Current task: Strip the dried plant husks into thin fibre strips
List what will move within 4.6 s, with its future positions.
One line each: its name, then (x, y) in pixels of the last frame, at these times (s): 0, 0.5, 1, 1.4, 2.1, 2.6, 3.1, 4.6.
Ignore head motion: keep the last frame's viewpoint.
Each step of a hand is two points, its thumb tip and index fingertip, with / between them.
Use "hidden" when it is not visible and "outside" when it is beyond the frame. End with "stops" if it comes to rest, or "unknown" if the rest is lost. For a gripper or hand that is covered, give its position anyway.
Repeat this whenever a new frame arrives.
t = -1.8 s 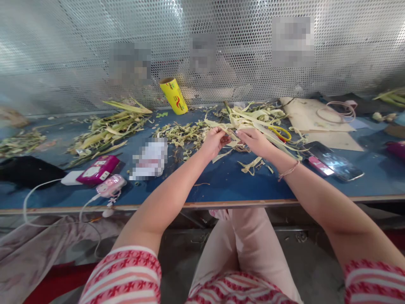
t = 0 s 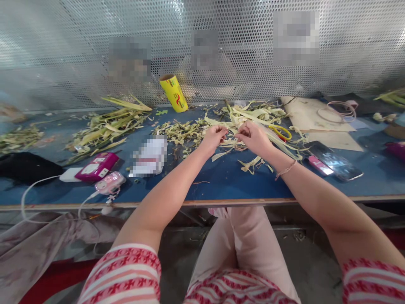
pale dried husk strip: (232, 134) (236, 132) (235, 133) (236, 133) (235, 132) (235, 132) (234, 134) (241, 140)
left hand: (228, 129)/(227, 132) (236, 130)/(232, 133) (236, 131)/(231, 136) (237, 130)/(232, 135) (228, 126)/(226, 128) (235, 126)/(233, 128) (232, 129)/(232, 132) (240, 136)/(234, 142)
right hand: (235, 136)/(243, 133) (236, 133)/(246, 132) (239, 131)/(248, 127) (237, 128)/(246, 118) (239, 125)/(254, 115) (236, 132)/(244, 120) (236, 137)/(238, 120) (237, 125)/(246, 131)

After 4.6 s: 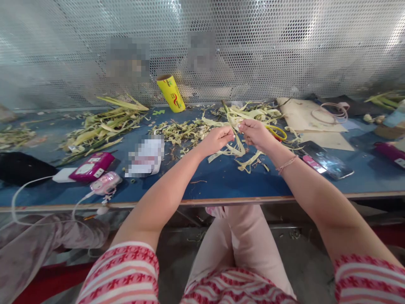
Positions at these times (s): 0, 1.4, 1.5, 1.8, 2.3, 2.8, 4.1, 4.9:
pale dried husk strip: (237, 140) (242, 139) (240, 137) (238, 131) (241, 131) (237, 127) (235, 139) (235, 138)
left hand: (237, 136)/(231, 142) (236, 135)/(233, 137) (234, 133)/(232, 135) (230, 131)/(230, 127) (231, 134)/(232, 132) (221, 124)/(221, 122) (233, 137)/(231, 138) (233, 132)/(230, 134)
right hand: (234, 125)/(243, 131) (238, 128)/(243, 130) (243, 123)/(249, 125) (241, 125)/(245, 129) (242, 125)/(245, 124) (250, 122)/(253, 120) (237, 130)/(239, 130) (237, 131)/(235, 135)

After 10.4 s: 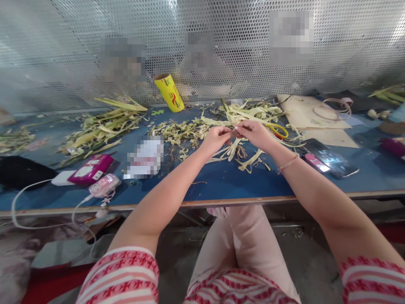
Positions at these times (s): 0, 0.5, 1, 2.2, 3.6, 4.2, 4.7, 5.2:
pale dried husk strip: (235, 141) (234, 140) (235, 141) (238, 143) (239, 143) stops
right hand: (231, 129)/(235, 132) (232, 130)/(236, 133) (235, 131)/(235, 137) (235, 132)/(232, 129) (235, 127)/(233, 125) (242, 133)/(234, 129) (243, 130)/(237, 130) (235, 128)/(238, 133)

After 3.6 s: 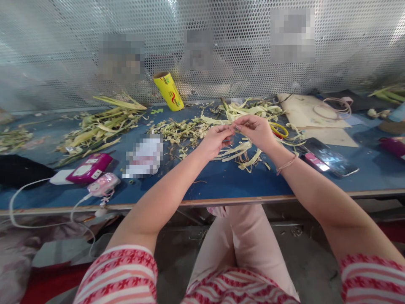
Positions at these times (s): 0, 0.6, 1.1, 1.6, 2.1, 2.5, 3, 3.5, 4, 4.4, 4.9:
right hand: (235, 126)/(233, 124) (241, 132)/(233, 128) (243, 129)/(237, 129) (235, 127)/(238, 132) (232, 131)/(239, 134) (236, 134)/(239, 136) (237, 132)/(238, 134) (236, 132)/(237, 132) (237, 131)/(232, 133) (240, 132)/(236, 135) (244, 133)/(241, 134)

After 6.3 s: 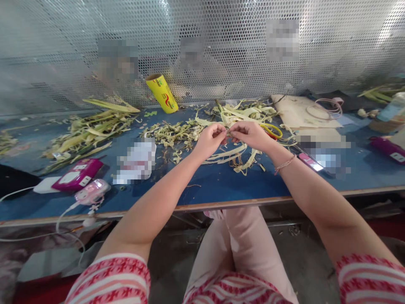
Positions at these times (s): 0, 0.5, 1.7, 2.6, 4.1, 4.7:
right hand: (228, 135)/(229, 135) (227, 133)/(232, 133) (228, 134)/(230, 134) (230, 134)/(229, 134) (232, 134)/(230, 136) (238, 132)/(236, 134)

